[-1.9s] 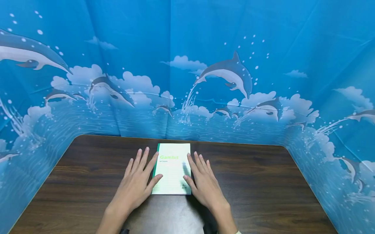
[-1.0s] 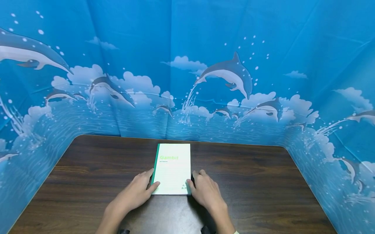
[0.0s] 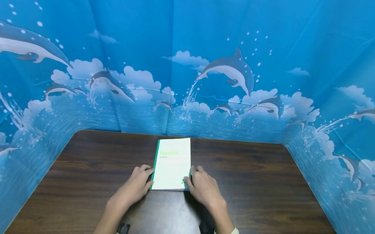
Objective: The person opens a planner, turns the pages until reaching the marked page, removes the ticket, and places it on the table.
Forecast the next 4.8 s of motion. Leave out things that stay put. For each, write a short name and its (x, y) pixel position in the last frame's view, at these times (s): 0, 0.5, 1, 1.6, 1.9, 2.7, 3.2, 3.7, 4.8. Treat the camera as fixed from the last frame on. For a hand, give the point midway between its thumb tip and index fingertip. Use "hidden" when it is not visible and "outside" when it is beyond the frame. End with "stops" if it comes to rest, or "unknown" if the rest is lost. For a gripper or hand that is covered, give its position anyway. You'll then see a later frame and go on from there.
green-covered lined notebook: (172, 164) (171, 164) (169, 163) (161, 162) (157, 161) (153, 163) stops
left hand: (150, 176) (148, 177) (147, 177) (134, 176) (128, 176) (112, 178) (105, 185) stops
right hand: (183, 173) (178, 166) (159, 162) (143, 173) (143, 178) (141, 185) (144, 186) (160, 177) (178, 149)

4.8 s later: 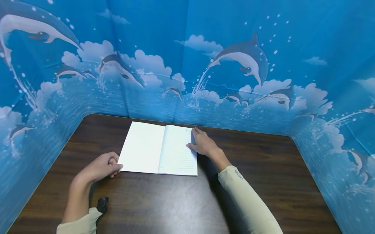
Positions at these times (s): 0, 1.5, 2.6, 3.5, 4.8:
right hand: (185, 136) (188, 131) (173, 128) (152, 125) (127, 142)

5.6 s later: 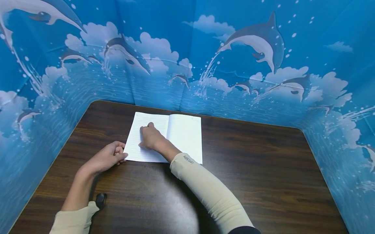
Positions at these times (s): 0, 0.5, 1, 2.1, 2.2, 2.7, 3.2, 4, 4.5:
right hand: (136, 139) (146, 138) (160, 127) (187, 128) (187, 127) (186, 129) (183, 124) (193, 125) (189, 121)

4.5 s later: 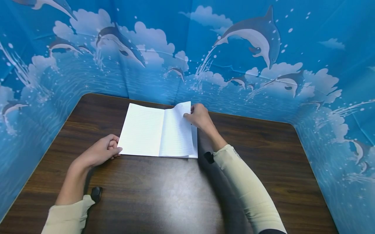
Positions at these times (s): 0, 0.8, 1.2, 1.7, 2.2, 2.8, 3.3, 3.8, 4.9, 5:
right hand: (184, 116) (166, 108) (158, 108) (152, 108) (146, 109) (135, 114) (132, 124) (128, 126) (139, 128) (140, 128)

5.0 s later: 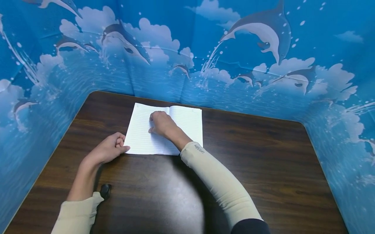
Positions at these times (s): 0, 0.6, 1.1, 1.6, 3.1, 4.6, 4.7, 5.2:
right hand: (146, 126) (153, 118) (165, 117) (178, 117) (186, 119) (182, 109) (182, 107) (172, 103)

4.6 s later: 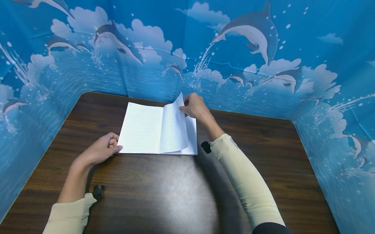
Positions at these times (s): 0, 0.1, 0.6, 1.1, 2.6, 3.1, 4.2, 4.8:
right hand: (175, 108) (175, 107) (166, 103) (158, 100) (137, 105) (134, 109) (126, 131) (139, 125)

